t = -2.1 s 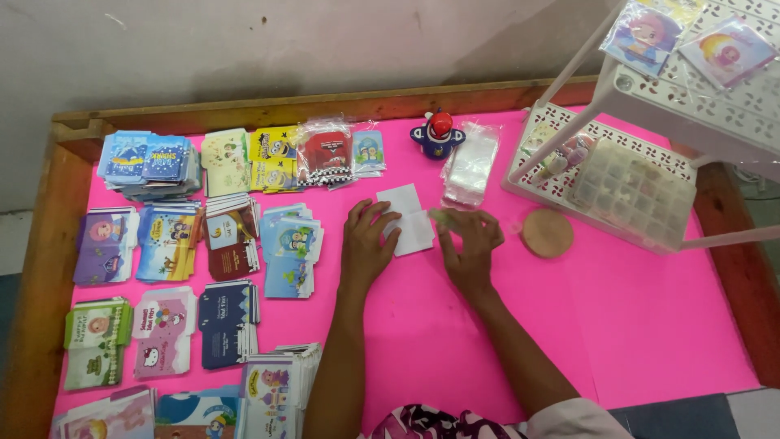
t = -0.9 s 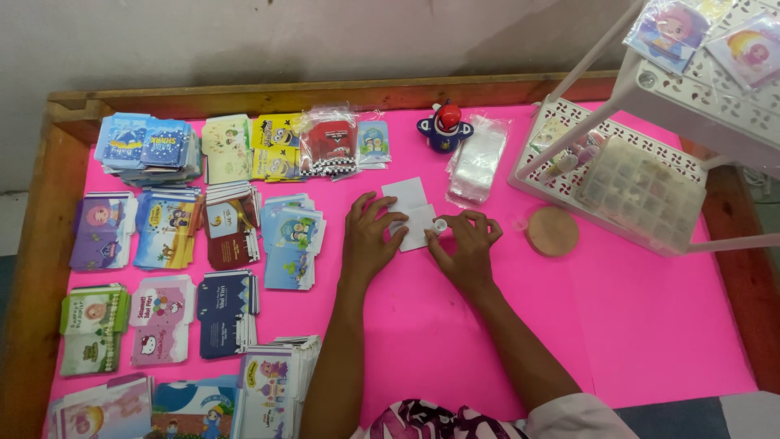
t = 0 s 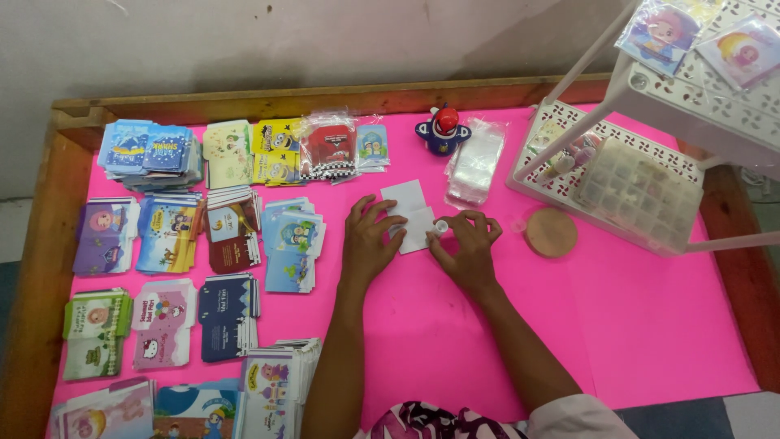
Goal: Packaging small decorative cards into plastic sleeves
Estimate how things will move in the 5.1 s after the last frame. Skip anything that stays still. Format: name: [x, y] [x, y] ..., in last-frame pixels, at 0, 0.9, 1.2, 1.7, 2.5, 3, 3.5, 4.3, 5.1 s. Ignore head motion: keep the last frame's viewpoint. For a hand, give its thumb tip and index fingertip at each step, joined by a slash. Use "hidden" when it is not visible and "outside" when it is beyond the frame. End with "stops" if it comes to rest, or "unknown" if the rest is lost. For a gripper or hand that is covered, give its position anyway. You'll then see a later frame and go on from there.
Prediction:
small glue stick: [440, 227] [433, 228] [426, 236] [426, 237] [440, 227] [417, 244] [438, 227] [434, 220] [436, 221]
left hand: [401, 231]/[404, 222] [397, 238]/[412, 221] [397, 238]/[411, 221] [399, 238]/[411, 219] [413, 231]/[405, 222] [410, 225]/[396, 231] [409, 226]/[396, 230] [411, 227]/[408, 222] [416, 235]/[416, 229]
right hand: [431, 234]/[437, 223] [425, 233]/[429, 221] [421, 244]/[422, 231] [419, 244]/[422, 232] [431, 231]/[433, 220] [411, 251]/[414, 240] [432, 235]/[435, 223] [428, 227]/[429, 212] [429, 225]/[430, 211]

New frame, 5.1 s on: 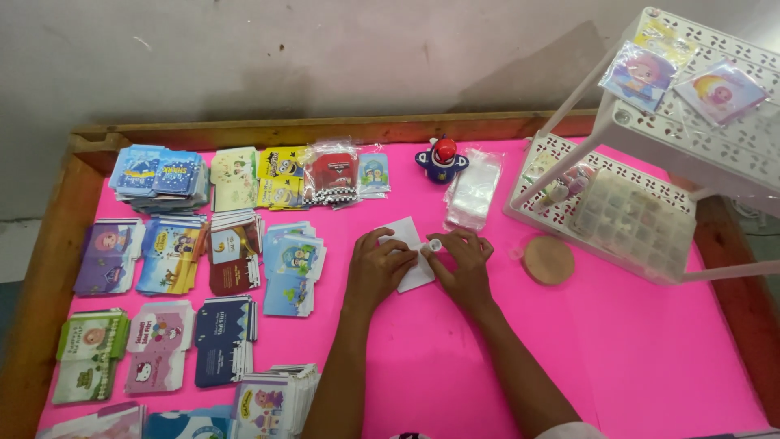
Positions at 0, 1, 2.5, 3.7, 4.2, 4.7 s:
small glue stick: [434, 246] [437, 250] [440, 253] [522, 224] stops
right hand: [427, 251]/[428, 237] [432, 256]/[432, 247] [432, 259]/[434, 249] [506, 234]/[531, 219] [432, 274]/[435, 252] [420, 279]/[421, 264]

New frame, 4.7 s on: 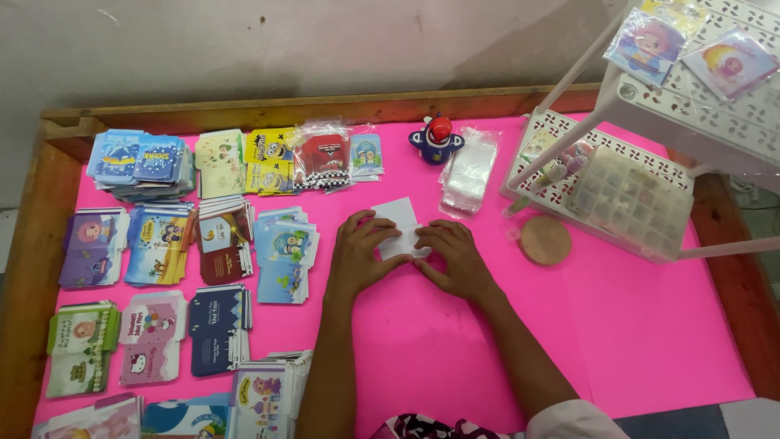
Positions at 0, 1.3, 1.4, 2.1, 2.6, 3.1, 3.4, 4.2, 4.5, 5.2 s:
light blue paper envelope with white inside: [399, 232] [401, 230] [401, 230] [400, 228] [407, 251] stops
left hand: [407, 254]/[398, 234] [400, 261]/[400, 236] [399, 262]/[400, 236] [396, 264]/[399, 240] [419, 250]/[419, 233] [416, 247]/[424, 235] [416, 247]/[423, 236] [430, 254]/[424, 234] [429, 261]/[425, 234] [427, 269]/[422, 217]
right hand: [417, 262]/[417, 248] [407, 254]/[419, 226] [409, 255]/[422, 224] [427, 242]/[438, 224] [429, 230]/[442, 223] [432, 239]/[441, 237] [434, 247]/[443, 245] [436, 269]/[445, 262] [435, 263]/[443, 253] [429, 239]/[448, 237]

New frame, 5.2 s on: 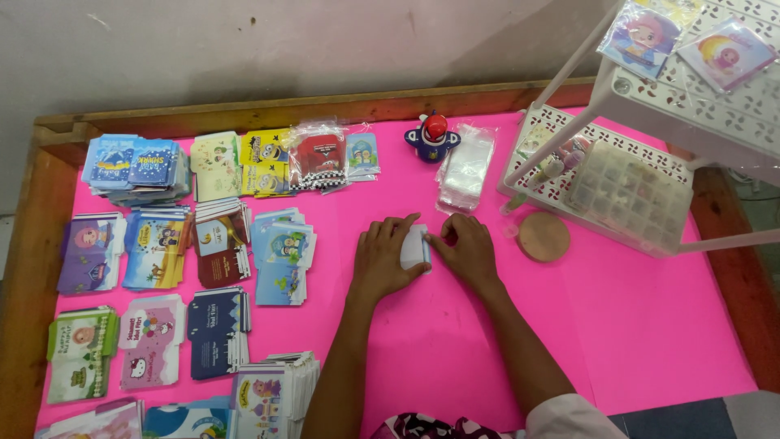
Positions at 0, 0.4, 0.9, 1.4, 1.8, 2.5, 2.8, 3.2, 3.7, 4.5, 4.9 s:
light blue paper envelope with white inside: [406, 249] [407, 249] [405, 248] [404, 247] [404, 247] [404, 248] [405, 248] [407, 247] [405, 248] [380, 230] [379, 230]
left hand: [425, 268]/[418, 215] [425, 268]/[418, 215] [425, 267]/[418, 217] [425, 266]/[414, 214] [394, 233]/[389, 213] [395, 233]/[401, 228] [392, 234]/[403, 231] [392, 237]/[404, 229] [389, 239]/[401, 230] [402, 247]/[404, 224] [405, 249]/[400, 215]
right hand: [426, 238]/[446, 235] [426, 231]/[443, 233] [422, 237]/[438, 225] [423, 227]/[431, 215] [422, 234]/[422, 217] [421, 233]/[421, 224] [422, 234]/[422, 225] [423, 231]/[425, 228] [424, 230]/[422, 229] [419, 250]/[424, 256] [421, 246]/[414, 246]

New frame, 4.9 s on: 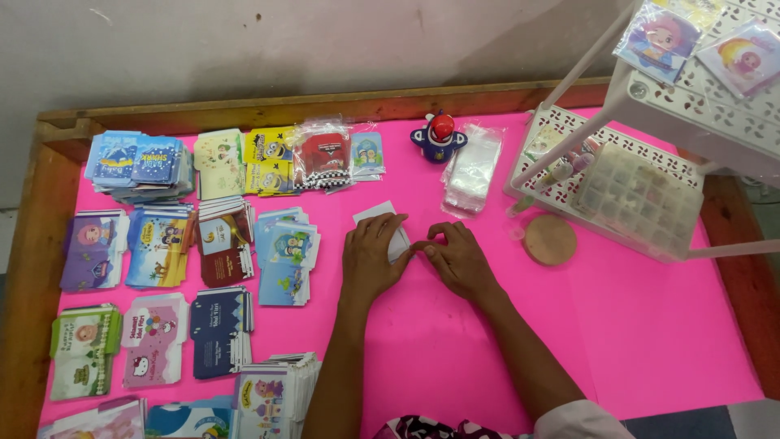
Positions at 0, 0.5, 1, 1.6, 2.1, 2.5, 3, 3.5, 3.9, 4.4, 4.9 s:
left hand: [410, 251]/[405, 217] [409, 252]/[397, 213] [408, 254]/[397, 214] [408, 250]/[399, 225] [395, 244]/[402, 236] [407, 246]/[401, 233] [400, 231]/[397, 236] [401, 231]/[398, 235] [406, 256]/[400, 231] [403, 254]/[400, 232] [411, 248]/[397, 216]
right hand: [426, 248]/[419, 248] [419, 250]/[410, 239] [409, 253]/[403, 234] [417, 250]/[404, 236] [413, 257]/[407, 243] [423, 252]/[431, 273] [414, 259]/[415, 242] [417, 255]/[415, 251] [452, 226]/[453, 211] [427, 264]/[417, 256] [430, 263]/[427, 267]

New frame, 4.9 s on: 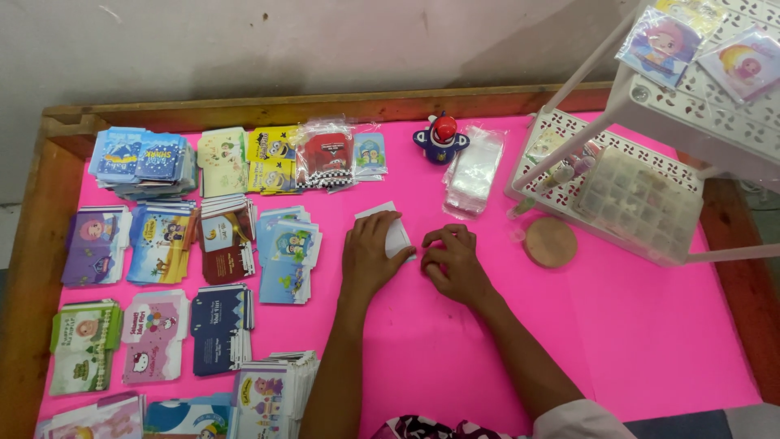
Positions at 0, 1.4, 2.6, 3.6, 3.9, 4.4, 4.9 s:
light blue paper envelope with white inside: [386, 234] [385, 236] [393, 243] [410, 254] stops
left hand: [412, 249]/[399, 216] [400, 234]/[396, 213] [385, 229]/[382, 220] [399, 232]/[397, 229] [401, 232]/[400, 230] [410, 238]/[407, 240] [410, 253]/[410, 244]
right hand: [431, 264]/[428, 267] [419, 269]/[418, 266] [437, 247]/[424, 238] [423, 244]/[430, 217] [432, 245]/[428, 224] [436, 243]/[426, 237] [439, 240]/[428, 230]

